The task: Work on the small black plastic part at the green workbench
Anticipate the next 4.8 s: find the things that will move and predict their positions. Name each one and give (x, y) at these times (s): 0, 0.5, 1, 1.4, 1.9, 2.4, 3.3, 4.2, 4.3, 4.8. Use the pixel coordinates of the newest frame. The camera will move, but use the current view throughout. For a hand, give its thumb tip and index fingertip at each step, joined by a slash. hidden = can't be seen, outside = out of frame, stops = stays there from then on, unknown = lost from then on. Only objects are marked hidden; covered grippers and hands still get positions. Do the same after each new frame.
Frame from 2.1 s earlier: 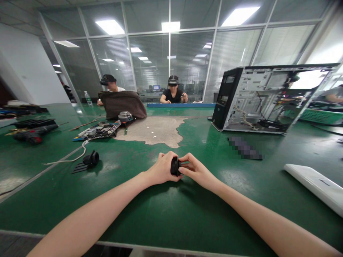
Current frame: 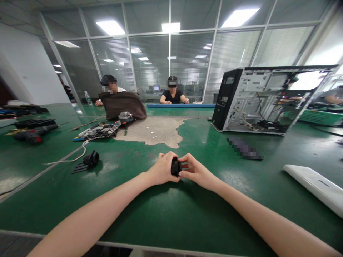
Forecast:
right hand: (179, 174)/(180, 164) (178, 172)/(179, 163) (179, 170)/(179, 162) (179, 166)/(180, 162) (179, 168)/(180, 163) (179, 170)/(181, 164) (181, 173)/(180, 163) (177, 166)/(178, 165) stops

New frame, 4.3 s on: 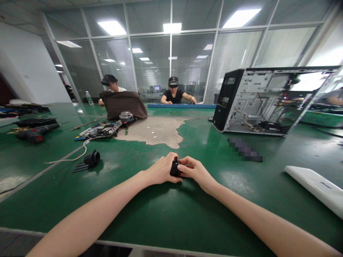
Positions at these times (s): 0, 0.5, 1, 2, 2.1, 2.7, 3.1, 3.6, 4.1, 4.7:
right hand: (178, 167)/(178, 165) (179, 168)/(183, 164) (179, 169)/(183, 165) (180, 168)/(181, 164) (180, 171)/(182, 165) (181, 175)/(183, 166) (180, 168)/(181, 163) stops

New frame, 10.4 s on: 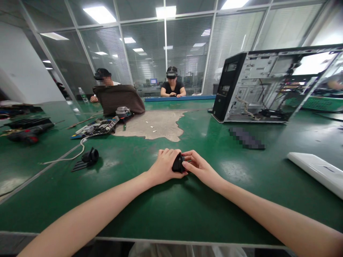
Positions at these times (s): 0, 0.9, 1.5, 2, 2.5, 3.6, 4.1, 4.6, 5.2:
left hand: (186, 175)/(182, 156) (186, 177)/(184, 158) (185, 183)/(183, 160) (187, 181)/(183, 159) (188, 180)/(182, 160) unknown
right hand: (183, 162)/(182, 157) (184, 164)/(182, 157) (183, 169)/(180, 159) (183, 168)/(184, 162) (182, 167)/(182, 161) (183, 169)/(186, 162) (182, 169)/(183, 162) (184, 171)/(186, 161) (182, 163)/(184, 156)

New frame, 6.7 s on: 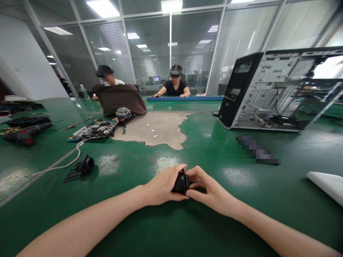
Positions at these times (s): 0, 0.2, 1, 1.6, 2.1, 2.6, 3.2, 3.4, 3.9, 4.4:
right hand: (187, 191)/(187, 180) (188, 183)/(188, 178) (187, 189)/(186, 180) (188, 188)/(185, 179) (187, 186)/(186, 177) (187, 184)/(186, 176) (187, 184)/(186, 176) (188, 189)/(186, 179) (187, 185)/(186, 178) (187, 183)/(187, 176)

